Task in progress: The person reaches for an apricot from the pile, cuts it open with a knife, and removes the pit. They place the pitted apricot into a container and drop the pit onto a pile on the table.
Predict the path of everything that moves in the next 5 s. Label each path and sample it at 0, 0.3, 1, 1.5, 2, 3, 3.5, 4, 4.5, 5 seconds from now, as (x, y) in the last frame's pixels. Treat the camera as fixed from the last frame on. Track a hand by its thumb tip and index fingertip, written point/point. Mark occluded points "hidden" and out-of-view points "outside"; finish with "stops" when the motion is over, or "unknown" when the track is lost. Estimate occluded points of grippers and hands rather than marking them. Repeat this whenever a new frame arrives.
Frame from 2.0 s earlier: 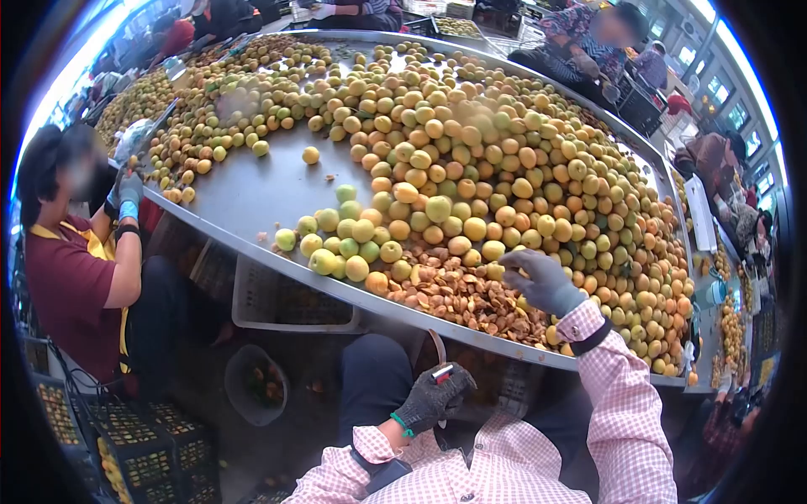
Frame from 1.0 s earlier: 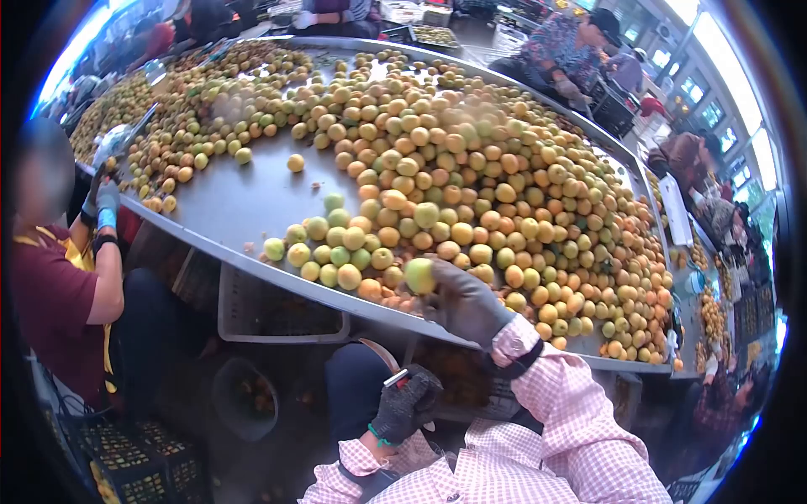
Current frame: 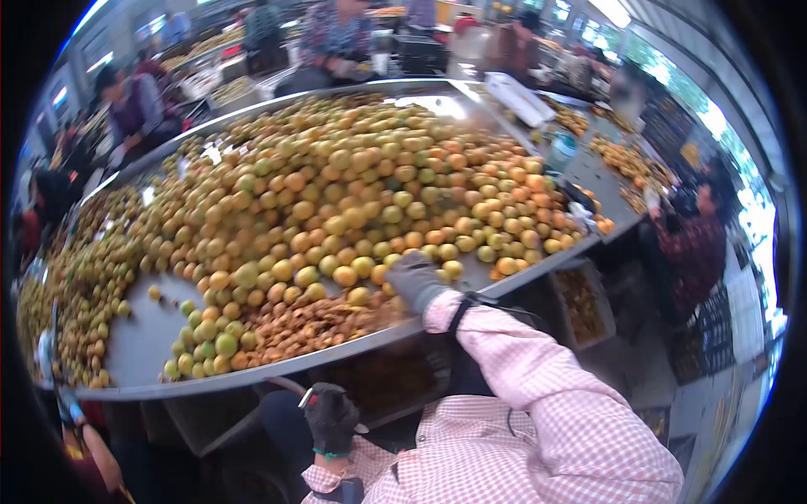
red-handled curved knife: (304, 396) (326, 390) (442, 403) (445, 407) (447, 403) (437, 414) (448, 387) (444, 383) (440, 407) (439, 393)
yellow apricot: hidden (405, 262) (459, 390) (476, 397) (478, 385) (458, 407) (469, 382) (481, 364) (483, 371) (473, 374)
left hand: (328, 389)/(335, 393) (349, 387)/(351, 392) (461, 422)/(446, 400) (443, 418)/(438, 396) (462, 425)/(448, 411) (439, 420)/(435, 406) (461, 401)/(444, 384) (458, 401)/(440, 380) (452, 420)/(442, 393) (442, 400)/(436, 387)
right hand: (398, 285)/(393, 281) (410, 293)/(401, 280) (444, 402)/(438, 389) (466, 417)/(461, 389) (468, 403)/(461, 381) (439, 418)/(447, 400) (456, 395)/(453, 379) (477, 390)/(475, 349) (472, 398)/(473, 361) (459, 394)/(461, 361)

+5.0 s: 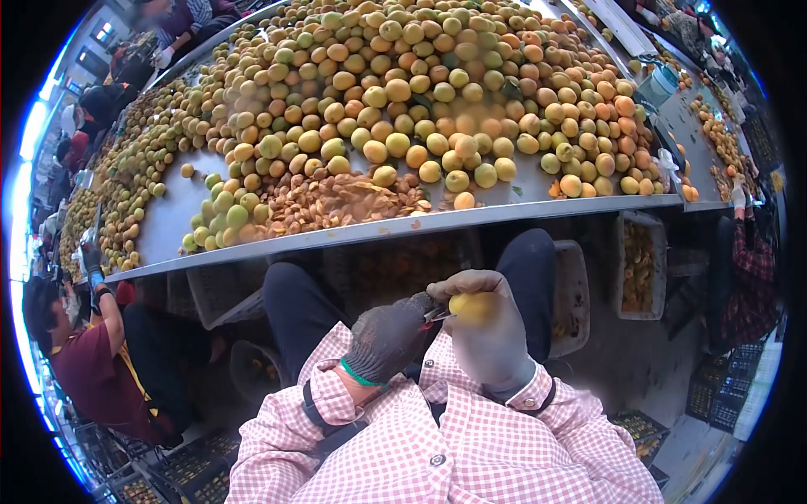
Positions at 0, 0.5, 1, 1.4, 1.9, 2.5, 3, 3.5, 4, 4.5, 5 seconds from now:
red-handled curved knife: (432, 315) (438, 296) (408, 294) (421, 300) (433, 311) (439, 297) (442, 281) (393, 285) (425, 289) (446, 307) (392, 250)
yellow apricot: (473, 306) (473, 281) (483, 266) (476, 287) (479, 300) (478, 289) (486, 259) (488, 254) (456, 302) (469, 304) (468, 269)
left hand: (434, 324)/(431, 306) (441, 310)/(439, 282) (416, 309)/(417, 293) (435, 317)/(431, 299) (441, 325)/(436, 304) (451, 307)/(445, 284) (451, 292)/(445, 271) (420, 303)/(418, 284) (458, 326)/(437, 263) (473, 332)/(473, 282) (419, 257)/(437, 257)
right hand: (446, 328)/(463, 283) (492, 289)/(454, 254) (500, 265)/(480, 237) (465, 301)/(466, 258) (450, 324)/(467, 274) (447, 306)/(475, 269) (499, 256)/(465, 234) (513, 238)/(482, 241) (460, 276)/(445, 279) (448, 290)/(460, 280) (488, 234)/(457, 247)

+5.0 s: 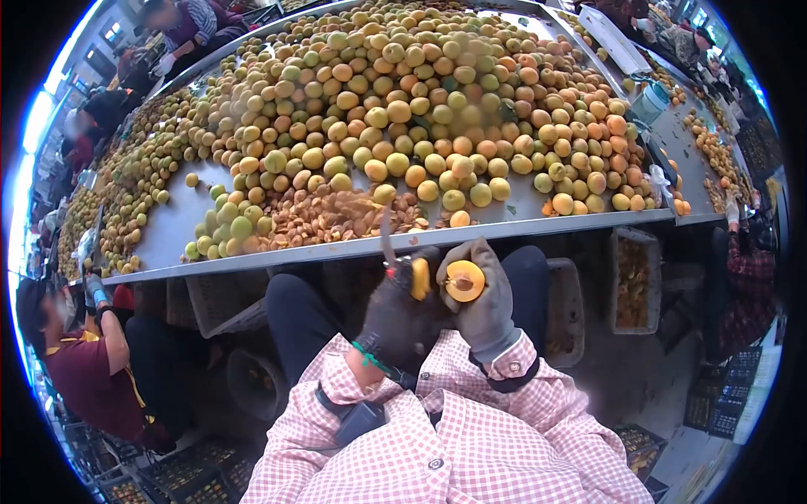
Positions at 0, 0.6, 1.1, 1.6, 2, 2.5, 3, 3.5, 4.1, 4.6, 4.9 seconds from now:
red-handled curved knife: (391, 262) (381, 267) (356, 270) (336, 258) (344, 267) (337, 272) (343, 276) (342, 277) (379, 290) (381, 293) (374, 287)
yellow apricot: (463, 281) (420, 339) (416, 353) (426, 342) (431, 341) (426, 342) (430, 341) (425, 346) (431, 356) (447, 355) (440, 355)
left hand: (416, 269)/(433, 270) (408, 294)/(412, 284) (395, 285)/(401, 265) (360, 260)/(391, 250) (363, 265)/(396, 259) (358, 267)/(387, 271) (370, 273)/(390, 280) (371, 281)/(388, 288) (408, 304)/(418, 305) (418, 300)/(420, 316) (401, 301)/(413, 305)
right hand: (481, 249)/(452, 260) (416, 324)/(397, 317) (410, 323)/(388, 333) (413, 347)/(405, 333) (409, 353)/(407, 333) (407, 352)/(406, 332) (412, 350)/(410, 332) (415, 352)/(407, 341) (409, 367)/(407, 339) (425, 362)/(429, 339) (414, 366)/(419, 338)

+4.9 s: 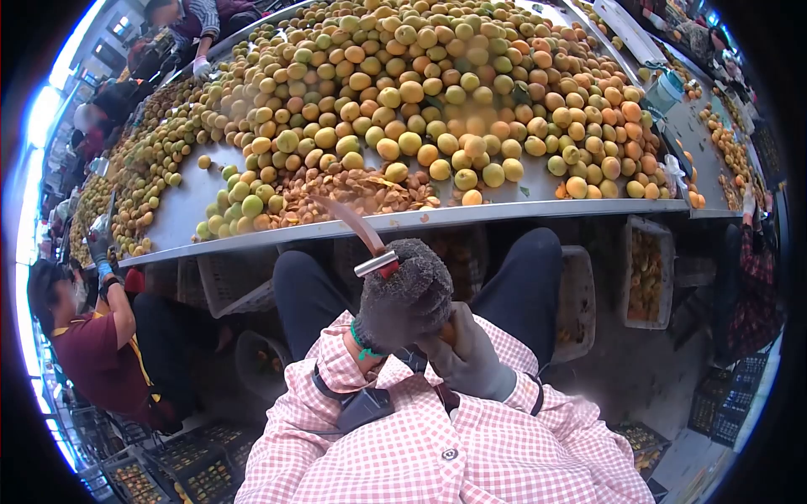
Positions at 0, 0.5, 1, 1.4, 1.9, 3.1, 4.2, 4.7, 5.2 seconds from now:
red-handled curved knife: (380, 257) (374, 234) (296, 238) (306, 258) (326, 248) (282, 270) (282, 278) stops
yellow apricot: (446, 333) (444, 324) (447, 309) (392, 199) hidden hidden hidden hidden hidden
left hand: (406, 271)/(419, 276) (399, 224)/(419, 245) (310, 229)/(327, 239) (316, 244)/(329, 255) (348, 245)/(355, 256) (295, 261)/(306, 265) (290, 270)/(299, 269) stops
right hand: (419, 343)/(426, 315) (421, 323)/(433, 304) (454, 261)/(428, 282) (386, 162)/(386, 175) (418, 246)/(421, 241) (256, 199)/(248, 167) (246, 221)/(234, 204) (248, 194)/(229, 177) (229, 171)/(222, 162)

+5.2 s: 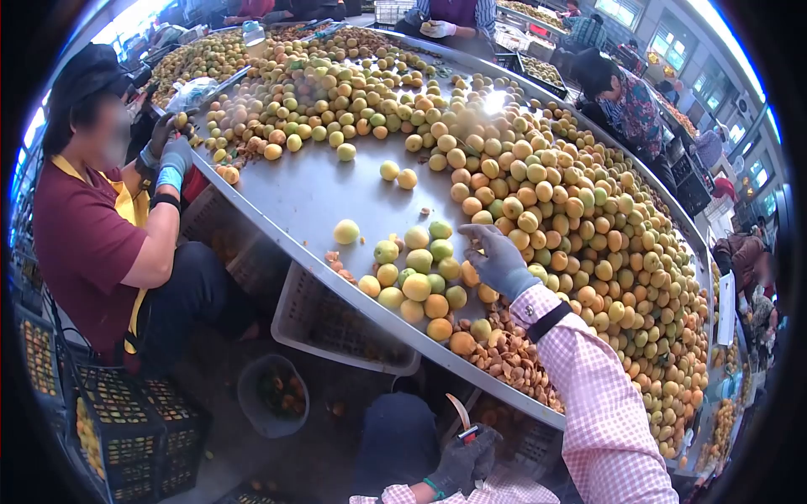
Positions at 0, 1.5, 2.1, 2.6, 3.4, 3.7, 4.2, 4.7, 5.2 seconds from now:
red-handled curved knife: (468, 431) (429, 405) (437, 403) (438, 407) (456, 426) (462, 430) (466, 436) (505, 469) outside
yellow-green apricot: (345, 232) (345, 232) (345, 232) (349, 271) (356, 272) (356, 272) (356, 272) (356, 272) hidden
pale yellow-green apricot: (390, 170) hidden (352, 196) (405, 226) hidden hidden hidden hidden hidden
green apricot: hidden hidden hidden hidden (433, 296) (433, 296) (449, 297) (547, 452) outside
left hand: (491, 436)/(499, 438) (434, 405)/(441, 410) (441, 400)/(448, 403) (444, 402)/(452, 405) (472, 413)/(478, 416) (480, 419)/(485, 421) (492, 444)/(496, 446) (524, 476)/(523, 468) outside
right hand: (467, 252)/(465, 231) (351, 171)/(361, 160) (346, 206)/(341, 192) (357, 263)/(328, 258) (419, 235)/(413, 227) (424, 241)/(415, 223) (454, 304)/(446, 289) (584, 458)/(559, 441) outside

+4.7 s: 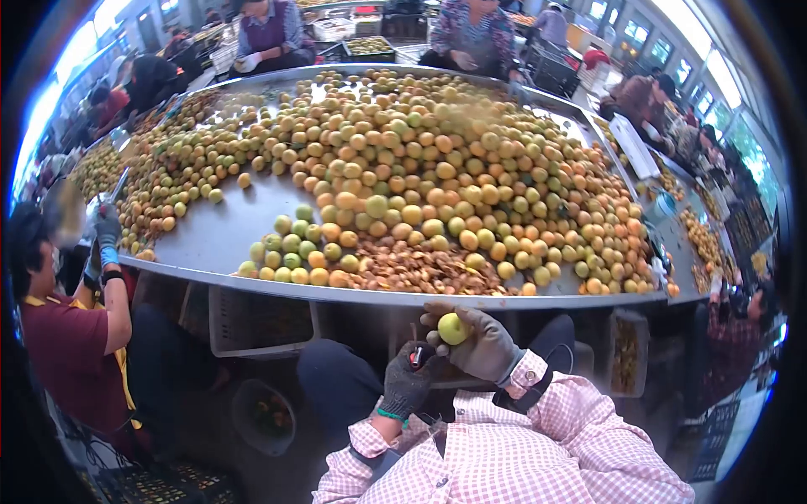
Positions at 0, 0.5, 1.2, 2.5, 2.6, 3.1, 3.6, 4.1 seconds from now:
red-handled curved knife: (416, 357) (522, 382) (537, 374) (515, 356) (520, 352) (502, 324) (521, 368) (518, 375)
green apricot: (453, 329) (528, 388) (552, 380) (513, 365) (518, 362) (549, 345) (531, 375) (522, 381)
left hand: (438, 356)/(435, 351) (516, 397)/(515, 378) (534, 385)/(536, 371) (519, 379)/(512, 355) (525, 379)/(514, 352) (515, 352)/(510, 333) (527, 382)/(518, 365) (512, 390)/(514, 371)
right hand: (463, 310)/(432, 306) (543, 384)/(532, 371) (580, 381)/(564, 356) (519, 372)/(519, 357) (525, 368)/(521, 356) (561, 350)/(554, 327) (532, 392)/(538, 359) (518, 390)/(532, 362)

